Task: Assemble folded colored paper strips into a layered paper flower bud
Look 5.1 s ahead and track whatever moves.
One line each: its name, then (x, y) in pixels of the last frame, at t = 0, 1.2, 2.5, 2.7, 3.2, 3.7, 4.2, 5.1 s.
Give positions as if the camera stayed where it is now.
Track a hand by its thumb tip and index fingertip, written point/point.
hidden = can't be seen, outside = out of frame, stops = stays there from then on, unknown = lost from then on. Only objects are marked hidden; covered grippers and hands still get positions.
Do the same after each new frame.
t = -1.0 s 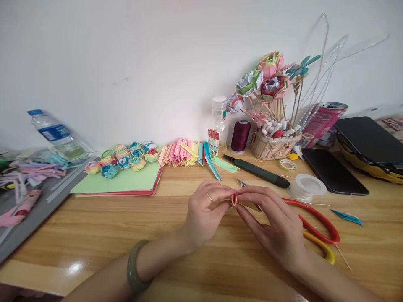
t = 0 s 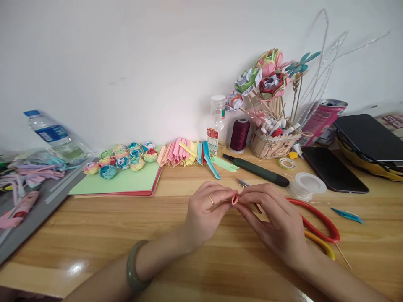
yellow and pink folded paper flower: (235, 200) (230, 201) (229, 204) (229, 204) (232, 215) (233, 216) (233, 216) (231, 210)
left hand: (234, 202)/(242, 193) (238, 206)/(230, 200) (238, 206)/(231, 204) (236, 207)/(228, 207) (238, 213)/(231, 201) (234, 210)/(231, 201) (234, 210)/(232, 203) (230, 200)/(225, 199)
right hand: (240, 203)/(239, 204) (238, 203)/(246, 199) (236, 206)/(241, 205) (235, 208)/(241, 207) (232, 203)/(241, 202) (230, 209)/(234, 209) (231, 209)/(235, 208) (233, 200)/(235, 201)

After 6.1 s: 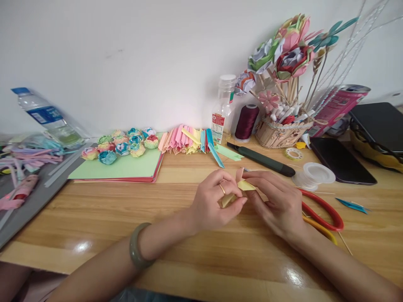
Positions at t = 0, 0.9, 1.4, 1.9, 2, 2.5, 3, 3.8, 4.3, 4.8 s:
yellow and pink folded paper flower: (240, 188) (233, 174) (232, 177) (235, 179) (235, 179) (235, 179) (236, 184) (235, 174) (237, 182) (234, 182)
left hand: (240, 194)/(240, 196) (234, 179)/(227, 178) (230, 182)/(229, 183) (227, 177)/(229, 180) (226, 176)/(230, 181) (219, 178)/(231, 179) (229, 190)/(239, 194) (223, 180)/(224, 184) (227, 177)/(221, 176) (237, 181)/(232, 174)
right hand: (250, 187)/(240, 185) (238, 189)/(236, 174) (241, 184)/(236, 177) (248, 183)/(240, 178) (248, 183)/(240, 180) (251, 187)/(243, 185) (242, 189)/(239, 184) (255, 184)/(250, 181) (248, 175)/(240, 179) (244, 182)/(239, 174)

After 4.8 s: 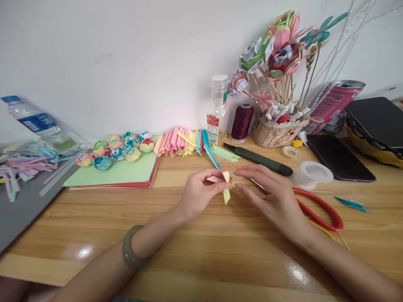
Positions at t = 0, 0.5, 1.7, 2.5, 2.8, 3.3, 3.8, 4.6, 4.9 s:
yellow and pink folded paper flower: (229, 185) (234, 193) (233, 186) (235, 189) (235, 189) (235, 190) (232, 198) (234, 201) (234, 202)
left hand: (232, 184)/(227, 177) (232, 192)/(232, 188) (229, 187)/(237, 184) (228, 190)/(236, 189) (230, 191)/(236, 190) (228, 190)/(234, 192) (237, 200)/(227, 194) (239, 199)/(225, 189) (239, 200)/(226, 189)
right hand: (239, 184)/(233, 176) (239, 195)/(237, 192) (241, 190)/(238, 189) (241, 191)/(239, 193) (241, 192)/(240, 194) (243, 192)/(241, 196) (242, 193)/(245, 202) (235, 190)/(240, 194) (235, 191)/(239, 195)

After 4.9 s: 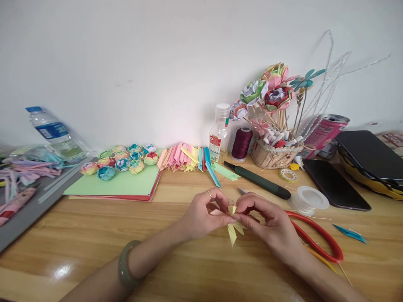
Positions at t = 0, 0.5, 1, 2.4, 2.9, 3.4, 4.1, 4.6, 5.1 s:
yellow and pink folded paper flower: (233, 224) (232, 222) (230, 224) (229, 220) (229, 219) (230, 221) (229, 221) (232, 213) (233, 213)
left hand: (237, 223)/(225, 210) (238, 221)/(224, 208) (234, 215)/(226, 208) (229, 208)/(227, 204) (228, 213)/(224, 211) (228, 218)/(224, 212) (230, 216)/(225, 209) (235, 209)/(228, 209) (229, 197)/(231, 195)
right hand: (234, 213)/(238, 217) (233, 210)/(240, 215) (232, 213)/(237, 209) (233, 209)/(232, 216) (234, 213)/(231, 218) (230, 214)/(232, 223) (231, 214)/(235, 223) (237, 208)/(241, 219) (238, 205)/(232, 208)

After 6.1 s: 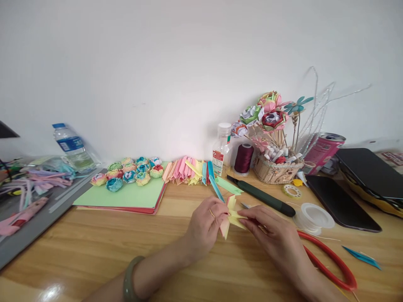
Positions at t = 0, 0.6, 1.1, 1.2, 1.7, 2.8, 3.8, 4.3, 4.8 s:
yellow and pink folded paper flower: (230, 216) (229, 213) (240, 217) (242, 223) (235, 231) stops
left hand: (223, 212)/(231, 216) (220, 211)/(228, 215) (229, 211)/(223, 211) (233, 220)/(227, 218) (237, 224)/(233, 216) (232, 224)/(231, 222) (234, 226)/(234, 226) (233, 226)/(234, 226) (234, 228)/(233, 230)
right hand: (244, 218)/(237, 216) (243, 220)/(241, 227) (254, 202)/(246, 198) (251, 206)/(244, 202) (243, 222)/(239, 218) (241, 227)/(241, 230) (242, 228)/(241, 233) stops

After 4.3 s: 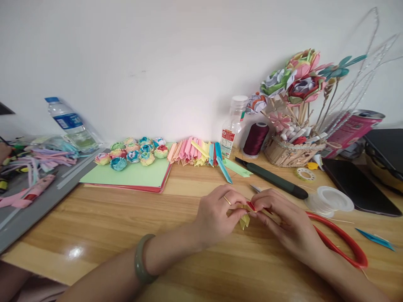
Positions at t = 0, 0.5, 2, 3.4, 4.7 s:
yellow and pink folded paper flower: (247, 211) (248, 212) (246, 218) (243, 199) (244, 204)
left hand: (245, 208)/(246, 207) (246, 209)/(245, 211) (249, 216)/(242, 207) (243, 194)/(240, 193) (242, 200)/(247, 203)
right hand: (254, 210)/(255, 215) (254, 211)/(253, 215) (246, 210)/(248, 211) (265, 200)/(259, 193) (253, 207)/(250, 199)

